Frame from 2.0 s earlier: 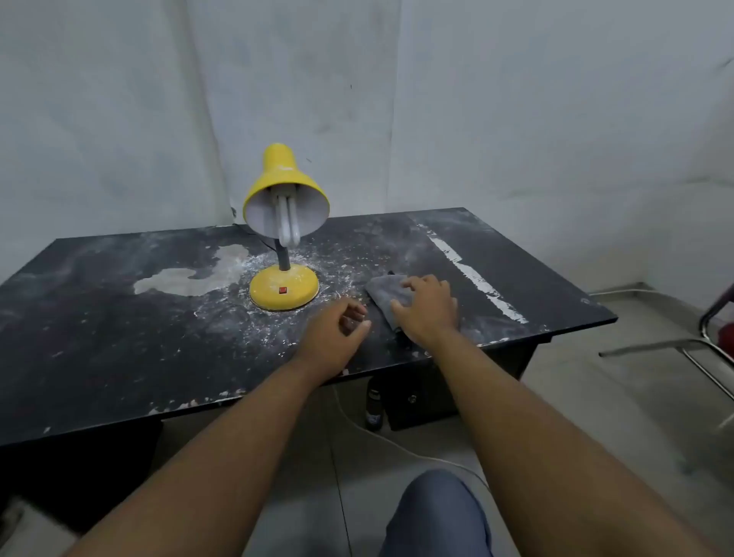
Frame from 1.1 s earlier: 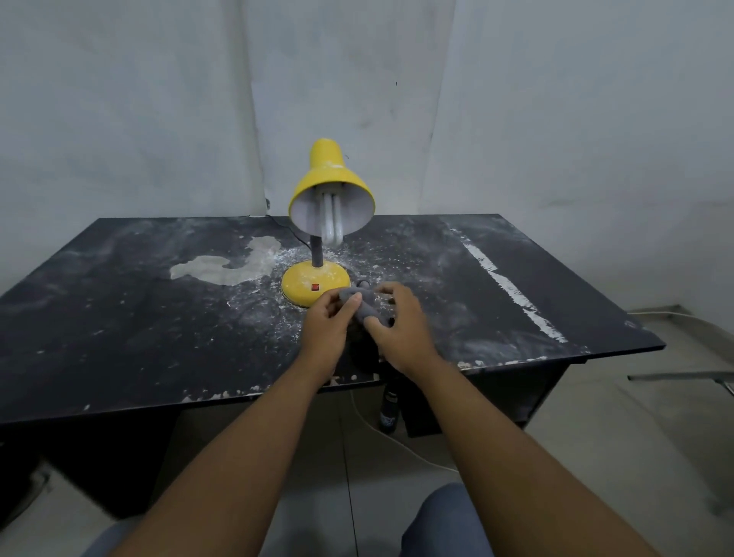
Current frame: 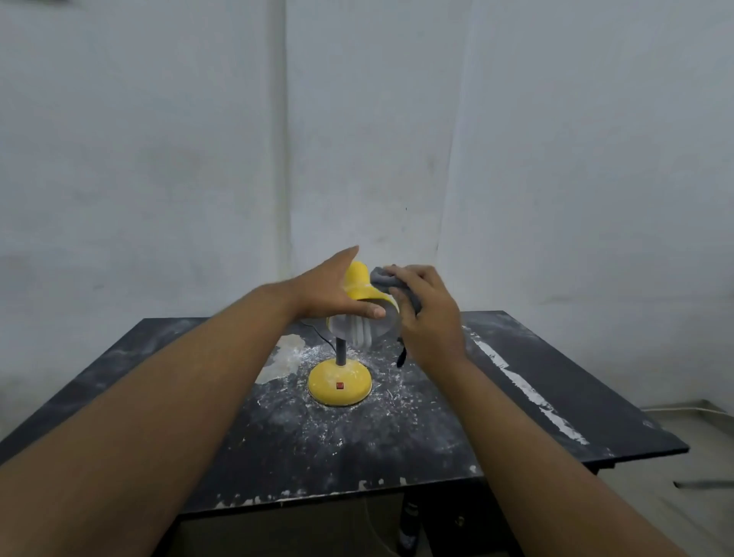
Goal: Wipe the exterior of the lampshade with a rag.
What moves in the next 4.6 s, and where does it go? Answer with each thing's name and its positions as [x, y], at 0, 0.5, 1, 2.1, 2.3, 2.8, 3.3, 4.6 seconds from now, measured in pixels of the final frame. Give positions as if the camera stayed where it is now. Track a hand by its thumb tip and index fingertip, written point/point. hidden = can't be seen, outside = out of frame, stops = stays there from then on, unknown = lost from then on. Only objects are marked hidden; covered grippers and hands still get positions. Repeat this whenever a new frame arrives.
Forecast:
gray rag: [393, 285] [385, 292] [398, 289] [392, 280] [375, 279] [384, 279] [368, 279] [394, 290]
left hand: [382, 311]/[357, 246] [380, 309]/[360, 264] [379, 308]/[356, 259] [377, 309]/[355, 259] [374, 307]/[356, 259] [379, 313]/[357, 258] [375, 313]/[358, 267] [378, 315]/[357, 260]
right hand: [399, 290]/[388, 269] [388, 295]/[374, 278] [398, 287]/[385, 273] [388, 280]/[376, 270] [372, 280]/[359, 271] [378, 276]/[368, 271] [362, 276]/[353, 268] [392, 286]/[385, 275]

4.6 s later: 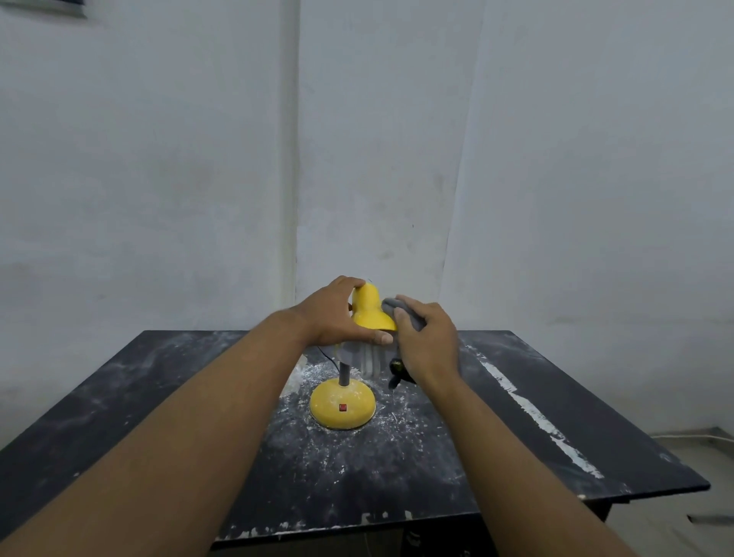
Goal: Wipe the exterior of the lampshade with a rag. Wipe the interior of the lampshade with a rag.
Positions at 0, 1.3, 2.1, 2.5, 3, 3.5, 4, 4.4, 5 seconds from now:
gray rag: [403, 311] [404, 317] [388, 304] [403, 321] [363, 292] [334, 275] [351, 304] stops
yellow desk lamp: [369, 327] [371, 328] [367, 326] [371, 328] [349, 355] [362, 325] stops
left hand: [385, 337]/[364, 279] [388, 338]/[366, 281] [386, 334]/[365, 280] [387, 336]/[363, 280] [369, 261]/[384, 272] [346, 273]/[337, 266] [350, 308]/[355, 295] [346, 307]/[350, 289] [347, 305]/[346, 292]
right hand: [400, 307]/[393, 295] [404, 317]/[391, 308] [394, 310]/[382, 297] [411, 319]/[401, 313] [379, 262]/[374, 257] [336, 334]/[379, 290] [341, 346]/[381, 309] stops

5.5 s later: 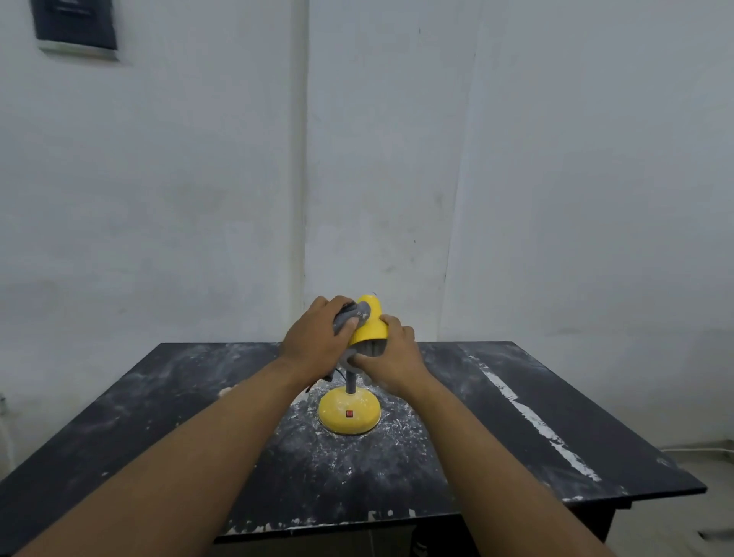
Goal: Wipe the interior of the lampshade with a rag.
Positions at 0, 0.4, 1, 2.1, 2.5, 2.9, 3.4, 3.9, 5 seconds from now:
gray rag: [352, 315] [360, 314] [335, 325] [363, 312] [344, 316] [379, 302] [345, 314] [340, 321] [394, 289]
left hand: [354, 316]/[353, 306] [361, 316]/[360, 303] [340, 325]/[337, 315] [365, 314]/[363, 303] [344, 316]/[340, 305] [378, 304]/[378, 296] [349, 314]/[351, 323] [346, 318]/[346, 308] [369, 326]/[346, 329]
right hand: [350, 358]/[380, 319] [355, 354]/[380, 318] [348, 354]/[380, 318] [355, 355]/[382, 322] [355, 354]/[384, 318] [354, 351]/[384, 318] [359, 355]/[382, 318] [353, 359]/[379, 321] [394, 295]/[391, 272]

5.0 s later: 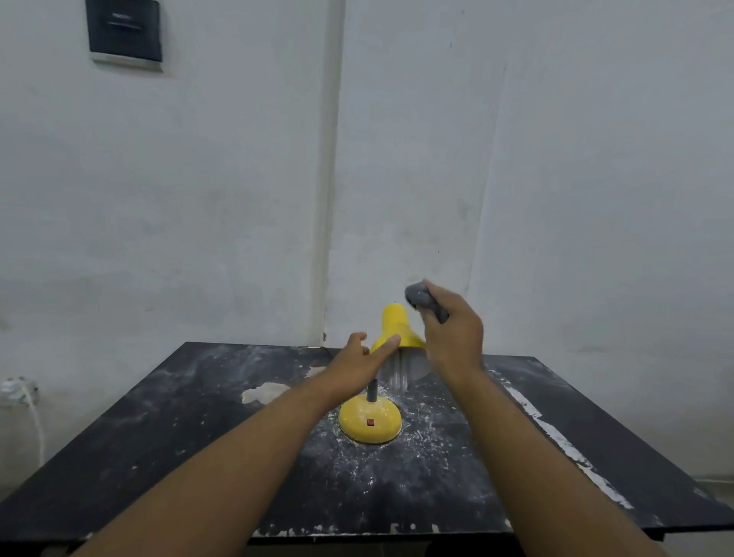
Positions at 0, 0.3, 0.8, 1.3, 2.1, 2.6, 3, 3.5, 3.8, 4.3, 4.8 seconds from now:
gray rag: [424, 300] [406, 328] [385, 329] [410, 317] [389, 324] [389, 299] [344, 314] [369, 371] [367, 376] [378, 405] [368, 358]
yellow desk lamp: [397, 346] [390, 345] [389, 352] [399, 345] [384, 343] [378, 395] [386, 343] [394, 344] stops
left hand: [398, 336]/[373, 337] [394, 340]/[386, 355] [393, 338]/[385, 352] [389, 341]/[381, 357] [392, 333]/[386, 349] [400, 284]/[403, 286] [343, 310]/[340, 303] [371, 328]/[381, 334] [371, 323]/[381, 330] [383, 367]/[399, 379] [379, 335]/[382, 335]
right hand: [424, 306]/[422, 283] [408, 335]/[399, 316] [396, 330]/[382, 313] [414, 314]/[406, 311] [406, 326]/[386, 323] [413, 280]/[389, 286] [383, 340]/[400, 313] [379, 347]/[402, 324] [379, 345]/[402, 323] [382, 350]/[403, 326] [383, 352]/[404, 325]

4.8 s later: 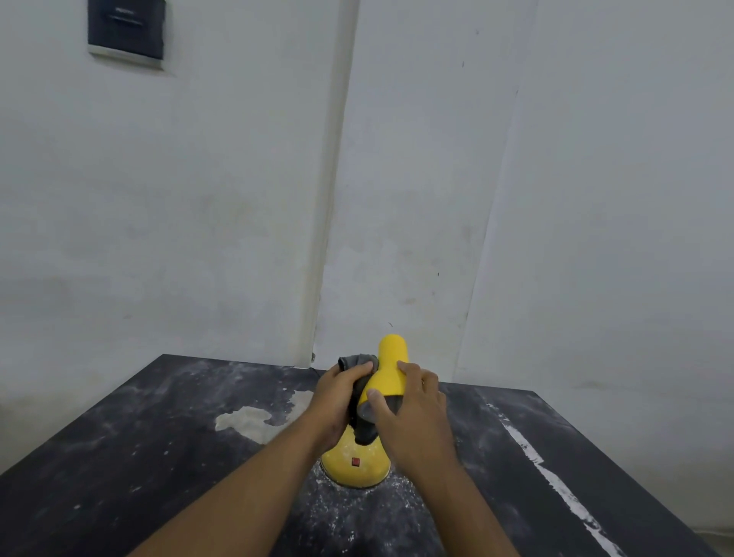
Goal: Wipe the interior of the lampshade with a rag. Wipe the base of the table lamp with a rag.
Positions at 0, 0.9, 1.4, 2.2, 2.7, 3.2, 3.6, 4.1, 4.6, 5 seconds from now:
gray rag: [358, 390] [384, 332] [357, 434] [331, 513] [328, 512] [331, 506] [379, 468] [385, 446] [392, 444] [384, 449]
yellow desk lamp: [387, 385] [394, 382] [403, 382] [406, 391] [406, 391] [406, 391] [406, 391] [406, 394] [406, 390] [407, 385]
left hand: [372, 366]/[374, 365] [394, 330]/[390, 328] [367, 393]/[362, 403] [330, 475]/[332, 465] [318, 477]/[333, 466] [322, 475]/[334, 471] [348, 477]/[342, 458] [371, 475]/[346, 435] [375, 486]/[341, 429] [374, 482]/[342, 431]
right hand: [374, 388]/[399, 358] [374, 387]/[420, 355] [397, 387]/[431, 352] [338, 484]/[338, 492] [326, 482]/[328, 475] [322, 490]/[325, 467] [382, 460]/[385, 463] [382, 450]/[396, 448] [395, 456]/[400, 450] [391, 455]/[385, 444]

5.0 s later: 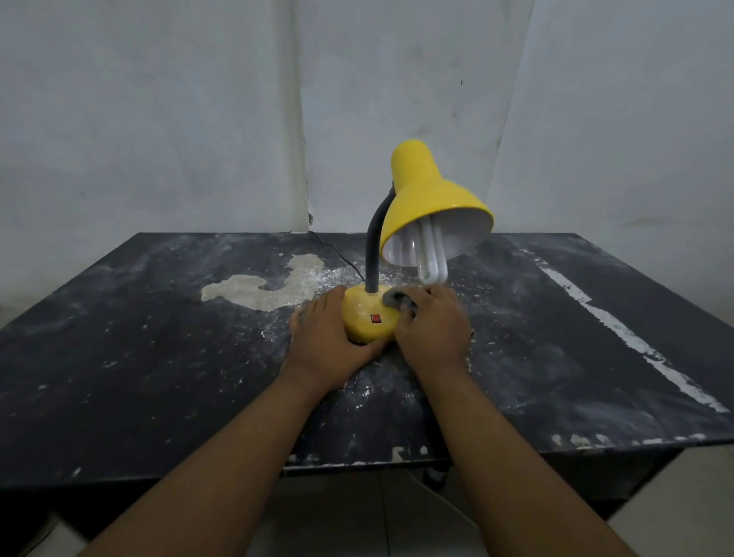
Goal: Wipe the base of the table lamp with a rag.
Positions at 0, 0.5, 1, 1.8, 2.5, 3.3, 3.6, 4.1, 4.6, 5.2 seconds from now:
gray rag: [400, 301] [394, 309] [398, 300] [412, 298] [402, 289] [401, 291] [401, 285] [401, 286] [397, 303] [392, 314]
left hand: [389, 335]/[346, 286] [389, 334]/[348, 288] [390, 336]/[348, 290] [385, 338]/[347, 294] [381, 328]/[350, 296] [382, 330]/[355, 311] [383, 329]/[354, 310] [383, 329]/[354, 309] [366, 310]/[353, 308] [358, 306]/[352, 309]
right hand: [409, 307]/[401, 296] [402, 316]/[392, 305] [406, 308]/[396, 295] [418, 303]/[407, 290] [411, 298]/[403, 282] [412, 292]/[403, 280] [413, 287]/[409, 280] [408, 290]/[399, 280] [404, 305]/[385, 300] [404, 306]/[388, 310]

